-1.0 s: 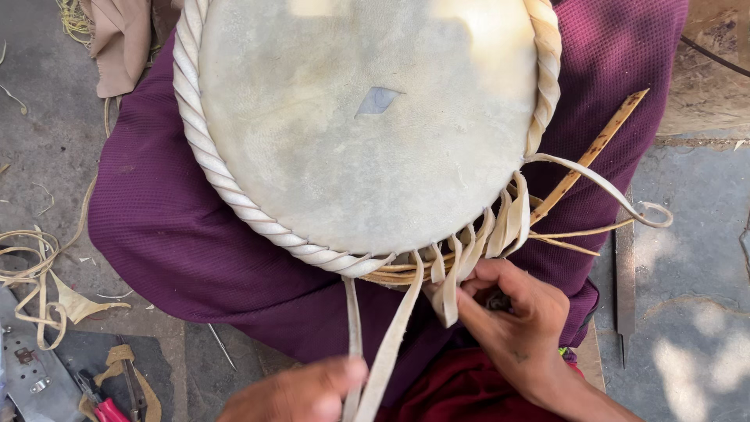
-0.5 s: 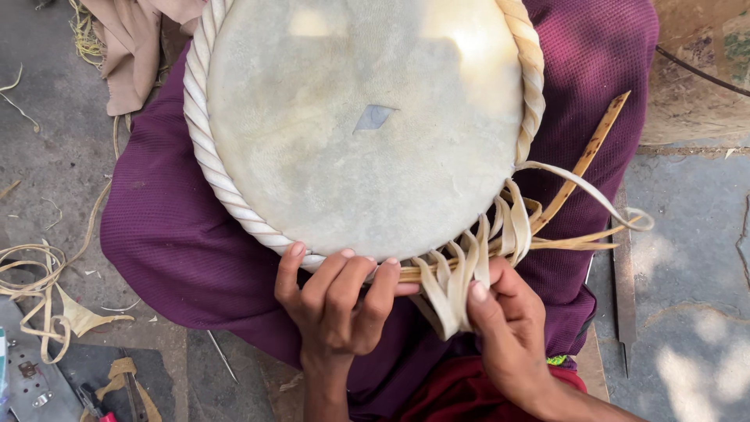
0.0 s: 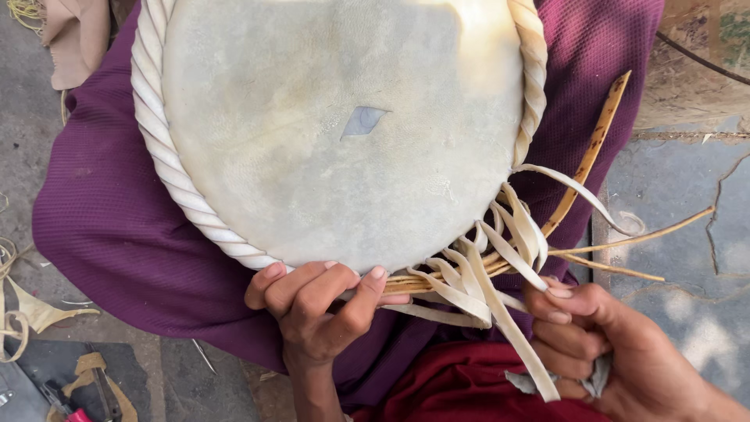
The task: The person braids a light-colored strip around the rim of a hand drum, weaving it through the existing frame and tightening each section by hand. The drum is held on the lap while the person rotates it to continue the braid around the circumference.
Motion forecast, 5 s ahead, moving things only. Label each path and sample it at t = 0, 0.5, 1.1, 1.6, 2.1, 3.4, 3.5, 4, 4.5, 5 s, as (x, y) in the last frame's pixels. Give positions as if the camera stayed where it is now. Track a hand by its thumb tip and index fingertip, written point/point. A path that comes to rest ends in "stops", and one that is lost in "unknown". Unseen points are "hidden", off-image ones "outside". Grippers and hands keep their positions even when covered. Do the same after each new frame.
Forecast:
round hide hand drum with braided rim: (346, 108) (334, 70) (289, 90) (289, 90) (289, 90) (289, 90) (289, 90) (289, 90) (289, 96) (306, 98)
long cream leather strip: (498, 293) (450, 267) (429, 281) (429, 284) (427, 279) (436, 315) (440, 297) (425, 274) (470, 297) (470, 318)
small gray cloth scrap: (592, 377) (586, 324) (581, 269) hidden hidden (535, 361) (460, 343) (503, 349) (561, 358) (642, 369)
left hand: (394, 278)/(376, 285) (415, 308)/(410, 307) (335, 399)/(307, 381) (338, 404)/(329, 401) (351, 338)/(336, 331) (465, 407)/(464, 411) (488, 390)/(493, 396) (310, 273)/(304, 259) (330, 269)/(311, 252) (365, 264)/(321, 251)
right hand: (551, 286)/(560, 314) (488, 286)/(486, 273) (572, 210)/(579, 250) (484, 297)/(477, 295) (531, 282)/(523, 291) (526, 350)/(529, 328) (468, 340)/(469, 318) (509, 292)/(495, 308) (576, 273)/(563, 291) (617, 367)/(589, 367)

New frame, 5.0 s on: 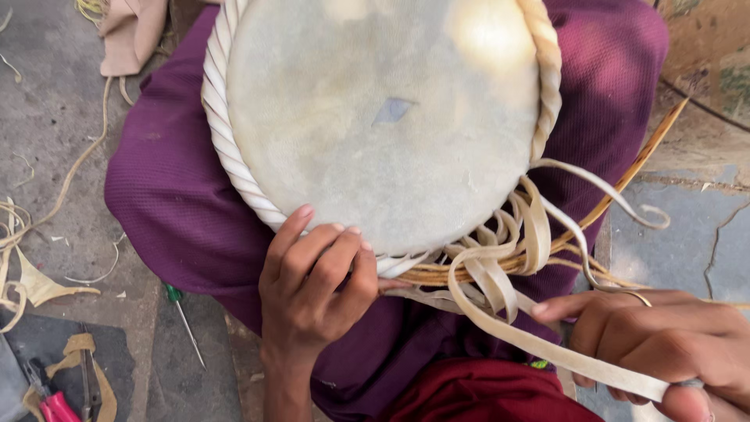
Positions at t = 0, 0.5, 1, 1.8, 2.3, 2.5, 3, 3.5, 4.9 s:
round hide hand drum with braided rim: (382, 108) (383, 102) (372, 106) (394, 104) (383, 112) (383, 112) (383, 112) (383, 112) (390, 87)
long cream leather strip: (510, 328) (506, 295) (526, 229) (474, 292) (477, 294) (495, 289) (491, 299) (496, 271) (383, 276)
small gray cloth scrap: (686, 386) hidden hidden (417, 293) (376, 294) (372, 298) hidden hidden hidden
left hand: (403, 270)/(364, 253) (416, 276)/(375, 274) (401, 273)/(364, 264) (480, 396)/(474, 392) (433, 205)/(419, 188) (320, 364)/(324, 323) (407, 295)/(380, 294) (389, 289)/(384, 277) (238, 221)/(225, 189)
right hand: (664, 379)/(627, 385) (642, 336)/(625, 348) (673, 269)/(643, 300) (456, 329)/(438, 308) (409, 336)/(400, 321) (420, 349)/(406, 328) (436, 363)/(456, 329) (400, 311)/(398, 302) (374, 311)/(357, 286)

